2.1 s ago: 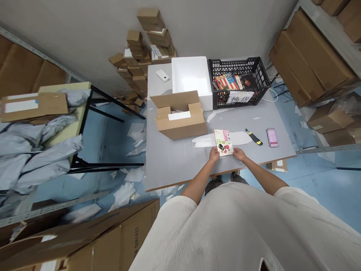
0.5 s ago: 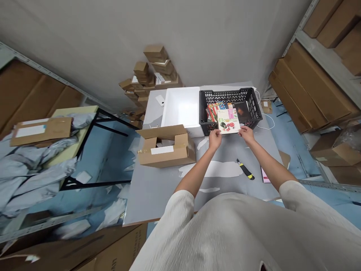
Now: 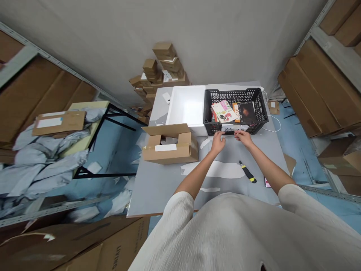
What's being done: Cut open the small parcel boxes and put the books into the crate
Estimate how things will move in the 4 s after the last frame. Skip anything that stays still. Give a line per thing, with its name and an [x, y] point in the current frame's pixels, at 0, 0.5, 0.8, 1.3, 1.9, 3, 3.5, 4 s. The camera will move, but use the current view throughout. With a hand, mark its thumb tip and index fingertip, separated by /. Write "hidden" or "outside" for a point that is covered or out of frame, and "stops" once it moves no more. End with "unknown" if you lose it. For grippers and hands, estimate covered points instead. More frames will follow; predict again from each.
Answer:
opened cardboard box with raised flaps: [169, 146] [169, 146] [171, 147] [176, 148] [177, 153] [291, 165] [328, 191] [322, 196]
left hand: [223, 138]/[226, 133] [208, 149]/[210, 145] [181, 158]/[184, 153] [161, 163]/[159, 155] [164, 170]/[160, 169] [261, 170]/[261, 167] [289, 173]/[296, 168] [271, 175]/[279, 169]
right hand: [235, 134]/[234, 133] [221, 145]/[221, 143] [204, 152]/[204, 150] [190, 161]/[192, 154] [197, 168]/[199, 163] [315, 203]/[312, 189] [332, 212]/[329, 206] [305, 199]/[303, 196]

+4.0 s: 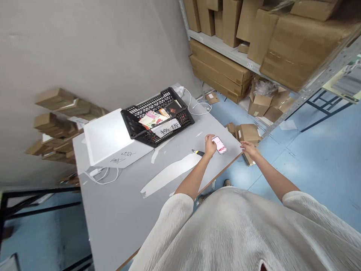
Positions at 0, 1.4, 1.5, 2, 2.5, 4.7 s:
left hand: [213, 144]/[215, 136] [145, 208]/[142, 202] [139, 214]/[135, 208] outside outside outside
right hand: [240, 144]/[240, 143] [167, 189]/[168, 186] [160, 194]/[161, 191] [119, 253]/[121, 249] outside outside

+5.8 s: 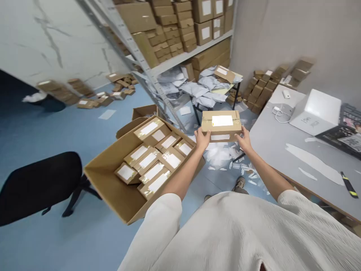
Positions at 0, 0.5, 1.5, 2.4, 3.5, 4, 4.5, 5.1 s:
long taped parcel with white labels: [222, 125] [266, 129] [283, 135] stops
large open cardboard carton: [144, 167] [144, 167] [144, 167] [149, 159] [152, 162] [155, 162] [153, 165] [153, 165]
left hand: [209, 131]/[204, 128] [255, 127]/[252, 126] [250, 133]/[249, 130] [182, 168]/[182, 168] [187, 175]/[190, 176] [186, 170]/[187, 172] [165, 155]/[163, 152] [158, 147]/[149, 144]
right hand: [235, 135]/[239, 125] [279, 137]/[284, 132] [266, 135]/[266, 130] [193, 158]/[188, 157] [197, 159]/[200, 161] [196, 159]/[197, 159] [175, 141]/[175, 137] [165, 138]/[165, 131]

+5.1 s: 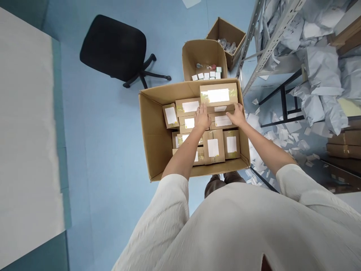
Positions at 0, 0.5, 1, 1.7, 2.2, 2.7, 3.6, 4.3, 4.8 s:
small narrow parcel with yellow tape and labels: [219, 98] [212, 115] [223, 141] [311, 214] [321, 233] [324, 239] [329, 245] stops
left hand: [212, 115]/[206, 104] [200, 119]/[194, 111] [201, 138]/[199, 127] [296, 193]/[305, 187] [305, 214]/[317, 211] [305, 207]/[311, 204] [217, 160]/[218, 154] [208, 154]/[209, 149] [211, 155]/[211, 150]
right hand: [225, 113]/[231, 102] [227, 122]/[229, 116] [242, 154]/[245, 146] [326, 240]/[319, 233] [327, 259]/[324, 251] [322, 243]/[326, 236] [238, 168]/[236, 160] [221, 152]/[223, 147] [220, 149]/[222, 148]

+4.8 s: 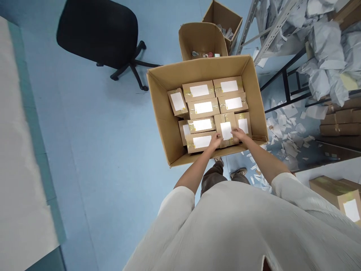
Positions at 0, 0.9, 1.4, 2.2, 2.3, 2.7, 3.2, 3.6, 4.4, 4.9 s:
small narrow parcel with yellow tape and labels: [340, 202] [340, 202] [340, 202] [340, 202] [340, 202] [340, 202] [340, 202] [340, 202] [340, 202] [347, 232]
squarish taped parcel with a white label: [226, 130] [243, 112] [314, 146] [332, 185] [334, 190] [339, 201] [338, 195] [332, 183] [326, 179] [332, 180]
left hand: [222, 138]/[221, 134] [233, 125]/[234, 114] [299, 151]/[311, 144] [322, 179]/[329, 181] [325, 183]/[332, 185] [327, 194]/[334, 196] [334, 201]/[335, 194] [330, 187]/[328, 175] [319, 172]/[322, 169] [336, 197]/[347, 197]
right hand: [231, 132]/[232, 131] [259, 114]/[257, 111] [322, 157]/[320, 156] [332, 196]/[330, 194] [335, 200]/[333, 198] [337, 209]/[335, 208] [342, 209]/[340, 205] [327, 198]/[329, 193] [326, 199]/[327, 194] [346, 229]/[344, 223]

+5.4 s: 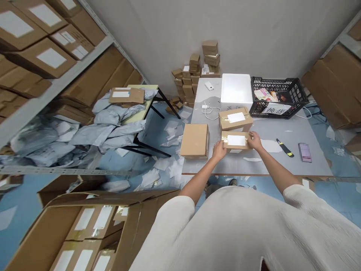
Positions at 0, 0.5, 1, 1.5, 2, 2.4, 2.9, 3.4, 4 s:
long taped parcel with white labels: [236, 120] [236, 120] [236, 120] [236, 120] [236, 120] [236, 120] [236, 120] [239, 120] [251, 133]
small narrow parcel with yellow tape and labels: [236, 142] [237, 150] [228, 147] [222, 149] [216, 148] [216, 146] stops
left hand: [224, 148]/[225, 141] [227, 148]/[222, 142] [230, 145]/[224, 139] [218, 153]/[216, 143] [212, 164]/[212, 149] [212, 160]/[212, 148] [225, 138]/[222, 130] [232, 131]/[226, 123] [250, 142]/[248, 141]
right hand: [248, 138]/[248, 132] [249, 149]/[250, 145] [234, 163]/[233, 158] [228, 159]/[229, 149] [224, 165]/[223, 150] [225, 159]/[225, 150] [245, 131]/[248, 126] unknown

